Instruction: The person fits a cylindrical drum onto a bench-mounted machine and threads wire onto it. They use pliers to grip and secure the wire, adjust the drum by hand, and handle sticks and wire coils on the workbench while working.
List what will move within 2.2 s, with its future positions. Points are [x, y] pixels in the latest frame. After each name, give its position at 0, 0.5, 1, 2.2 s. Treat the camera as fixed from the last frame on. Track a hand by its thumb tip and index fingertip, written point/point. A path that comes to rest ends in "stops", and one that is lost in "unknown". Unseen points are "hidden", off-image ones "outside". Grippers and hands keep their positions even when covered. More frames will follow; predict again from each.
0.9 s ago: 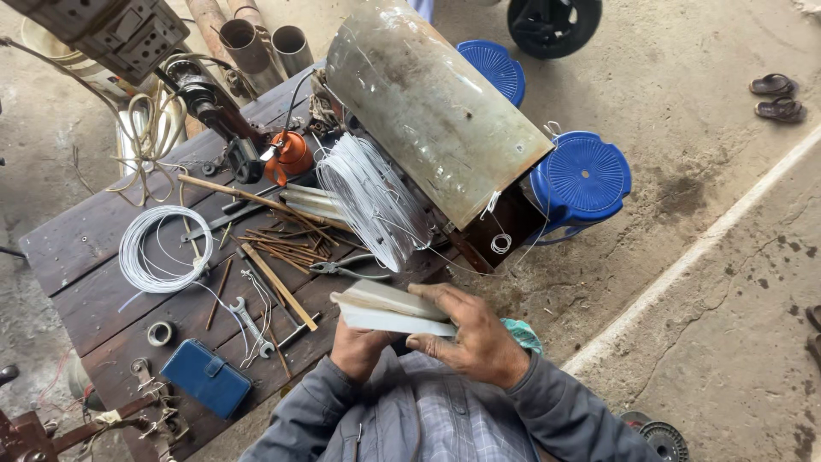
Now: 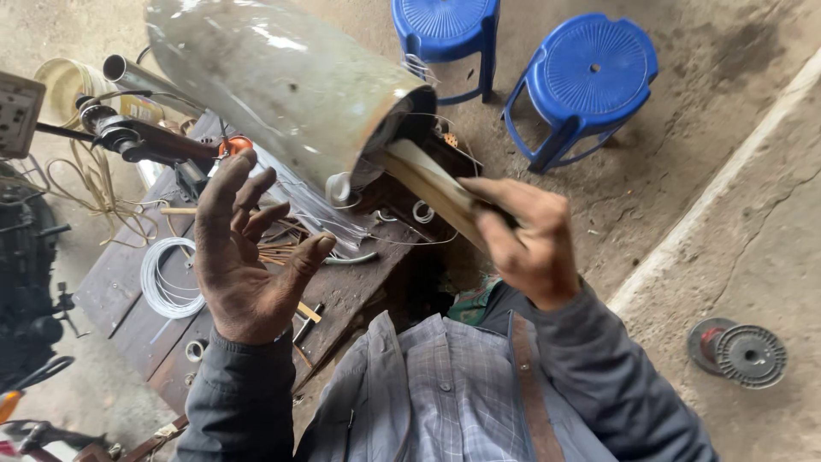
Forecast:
bundle of flat whitish strips: [436, 190] [392, 167] hidden hidden
left hand: [330, 247]/[240, 172] [352, 235]/[291, 177] [361, 229]/[292, 173] [361, 132]/[354, 86]
right hand: [486, 207]/[471, 181] [432, 176]/[412, 153] [391, 183]/[399, 183] [464, 189]/[468, 173]

